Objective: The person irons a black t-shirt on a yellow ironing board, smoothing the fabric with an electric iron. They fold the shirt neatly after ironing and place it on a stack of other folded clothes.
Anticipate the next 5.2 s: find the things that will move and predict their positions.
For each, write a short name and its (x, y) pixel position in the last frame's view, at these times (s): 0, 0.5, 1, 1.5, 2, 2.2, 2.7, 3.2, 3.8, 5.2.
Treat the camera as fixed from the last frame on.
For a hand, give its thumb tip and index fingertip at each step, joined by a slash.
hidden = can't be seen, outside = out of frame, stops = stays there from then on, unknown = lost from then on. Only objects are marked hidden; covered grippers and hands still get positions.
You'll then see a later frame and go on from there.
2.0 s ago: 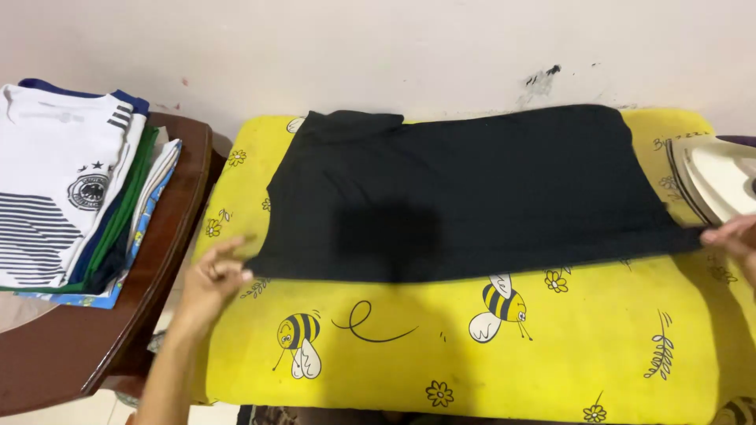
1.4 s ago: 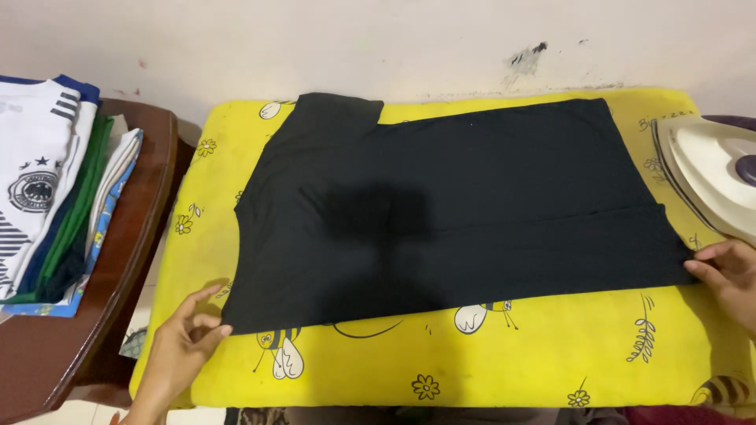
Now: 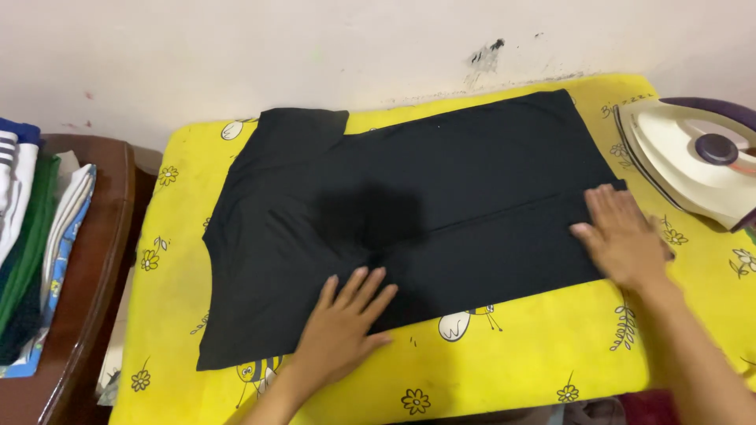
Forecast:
black t-shirt: (413, 230) (413, 225) (417, 218) (431, 219) (405, 229) (411, 224) (405, 222) (405, 222) (425, 222) (424, 249)
left hand: (392, 336)/(395, 286) (273, 364)/(253, 328) (268, 361)/(242, 324) (292, 369)/(288, 332) (258, 272)/(229, 254) (248, 264)/(229, 241) (403, 296)/(394, 255) (404, 301)/(403, 257) (287, 149)/(233, 113) (193, 225)/(199, 209)
right hand: (577, 223)/(590, 188) (358, 212)/(358, 198) (268, 198)/(279, 188) (314, 218)/(330, 210) (328, 328)/(316, 290) (334, 311)/(317, 266) (408, 283)/(406, 239) (579, 219)/(606, 190) (526, 119)/(501, 91) (326, 333)/(308, 289)

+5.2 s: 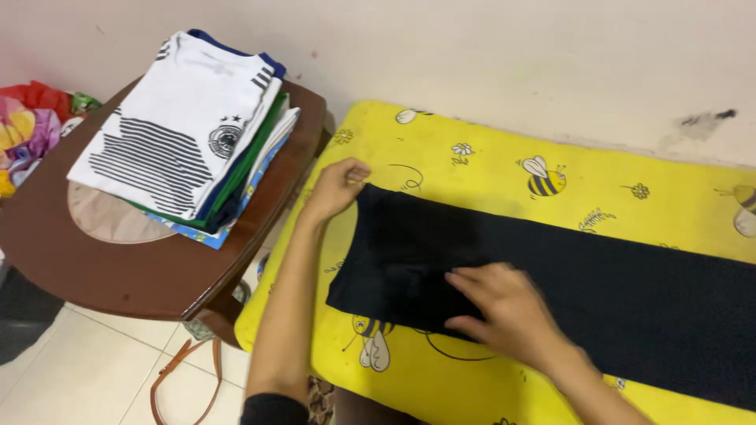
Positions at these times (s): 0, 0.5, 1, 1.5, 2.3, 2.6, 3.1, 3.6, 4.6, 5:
black t-shirt: (561, 289) (557, 292) (555, 299) (546, 295) (574, 292) (570, 288) (564, 293) (564, 293) (571, 300) (548, 299)
left hand: (359, 183)/(369, 172) (366, 185)/(370, 185) (381, 190)/(374, 192) (379, 192)/(373, 181) (382, 201)/(395, 203) (386, 227)/(379, 184) (462, 247)/(475, 219) (595, 298)/(602, 259) (607, 299)/(590, 288) (592, 317)/(613, 289)
right hand: (450, 324)/(449, 277) (383, 358)/(371, 330) (704, 290)/(727, 256) outside (490, 204)/(485, 211) (482, 221)/(483, 202) (531, 271)/(542, 234) outside (611, 320)/(621, 318) outside

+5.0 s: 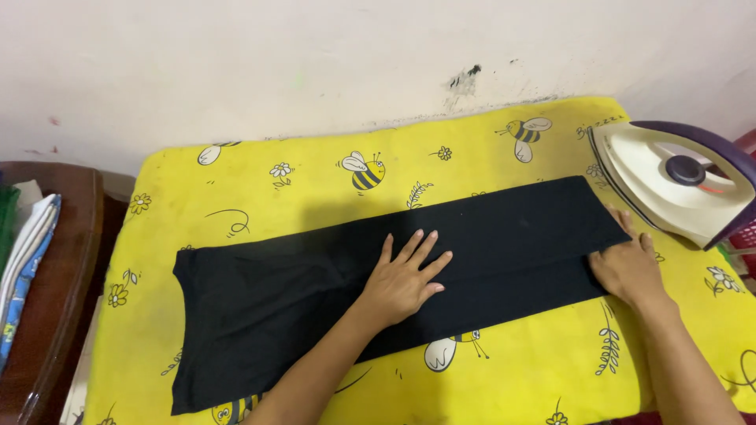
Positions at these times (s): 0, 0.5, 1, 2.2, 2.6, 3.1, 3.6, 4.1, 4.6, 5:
cream and purple electric iron: (671, 177) (671, 177) (669, 181) (430, 258) (604, 221) (534, 252) (257, 287) (211, 336) (409, 287) (632, 192)
left hand: (443, 287)/(450, 254) (457, 315)/(460, 265) (456, 318)/(459, 268) (370, 231)/(366, 224) (421, 291)/(417, 247) (258, 247)/(252, 221) (155, 259)/(135, 242) (193, 246)/(190, 251) (186, 259)/(183, 260) (168, 251)/(160, 254)
right hand: (592, 251)/(602, 212) (522, 226)/(530, 193) (634, 147)/(692, 131) (393, 247)/(418, 219) (573, 174)/(639, 175) (516, 201)/(585, 202) (250, 269)/(276, 230) (249, 312)/(283, 265) (444, 228)/(500, 216) (605, 153)/(673, 159)

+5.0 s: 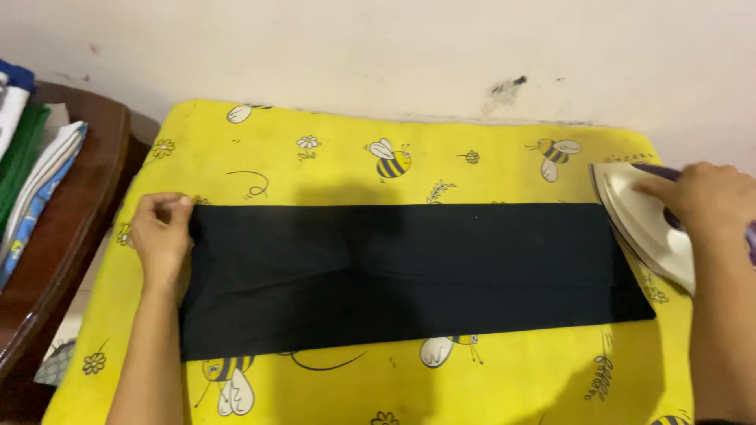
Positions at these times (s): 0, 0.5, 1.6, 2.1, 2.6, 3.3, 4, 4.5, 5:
black t-shirt: (408, 274) (410, 274) (317, 272) (308, 273) (308, 273) (313, 271) (418, 245) stops
left hand: (186, 199)/(177, 200) (475, 298)/(478, 250) (217, 247)/(206, 216) (279, 269)/(264, 227) (288, 272)/(272, 233) (214, 221)/(173, 211) (446, 170)/(426, 115) (364, 337)/(342, 286) (361, 346)/(353, 297)
right hand: (630, 184)/(695, 201) (594, 264)/(626, 266) (389, 213)/(395, 208) (392, 349)/(377, 275) (348, 318)/(338, 259) (389, 225)/(391, 213) (493, 324)/(494, 298) (487, 319)/(494, 339) (492, 327)/(506, 334)

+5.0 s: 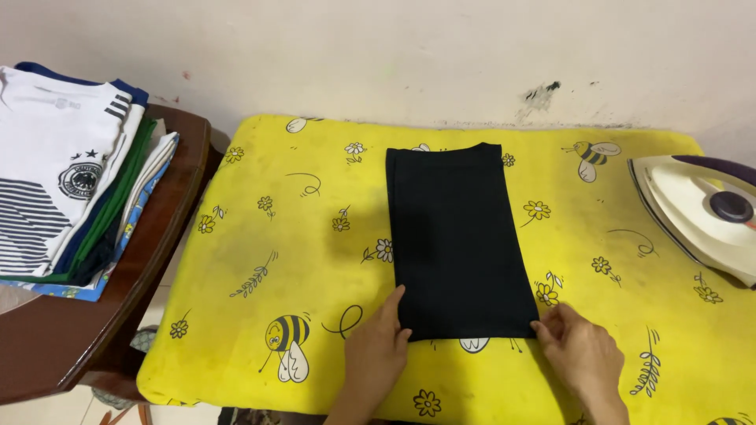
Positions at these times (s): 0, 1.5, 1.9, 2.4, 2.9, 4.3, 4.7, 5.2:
black t-shirt: (458, 242) (453, 245) (453, 245) (453, 245) (453, 245) (453, 245) (453, 245) (470, 266)
cream and purple electric iron: (711, 213) (486, 262) (416, 201) (484, 301) (495, 217) (576, 333) (696, 243) (695, 234)
left hand: (408, 333)/(401, 287) (438, 386)/(426, 332) (426, 393)/(421, 347) (481, 388)/(479, 333) (473, 394)/(463, 329) (406, 342)/(407, 340) (463, 358)/(486, 332) (525, 339)/(535, 309)
right hand: (535, 323)/(549, 331) (478, 231)/(475, 197) (407, 171)/(405, 148) (498, 282)/(494, 237) (502, 177)/(507, 165) (622, 332)/(598, 331) (713, 220)/(720, 203) (554, 289)/(554, 274)

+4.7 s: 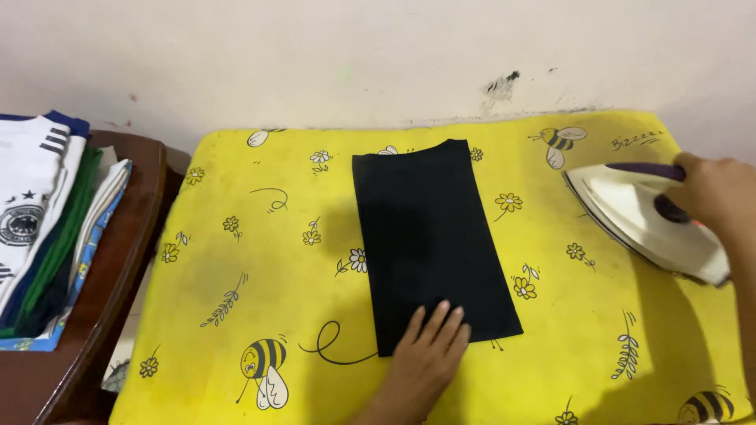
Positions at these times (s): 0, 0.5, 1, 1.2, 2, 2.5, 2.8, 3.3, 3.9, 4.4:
black t-shirt: (430, 246) (444, 264) (607, 288) (505, 190) (444, 222) (437, 251) (434, 256) stops
cream and purple electric iron: (656, 218) (642, 217) (642, 217) (642, 217) (642, 217) (642, 217) (642, 217) (460, 223) (398, 153) (505, 162)
left hand: (445, 358)/(465, 330) (496, 336)/(504, 306) (488, 368)/(495, 336) (441, 314)/(435, 312) (400, 309)/(386, 271) (391, 352)/(382, 300) (425, 358)/(411, 317) (468, 411)/(467, 344) (463, 388)/(466, 345) (463, 383)/(463, 347)
right hand: (673, 192)/(678, 174) (528, 278)/(527, 263) unknown

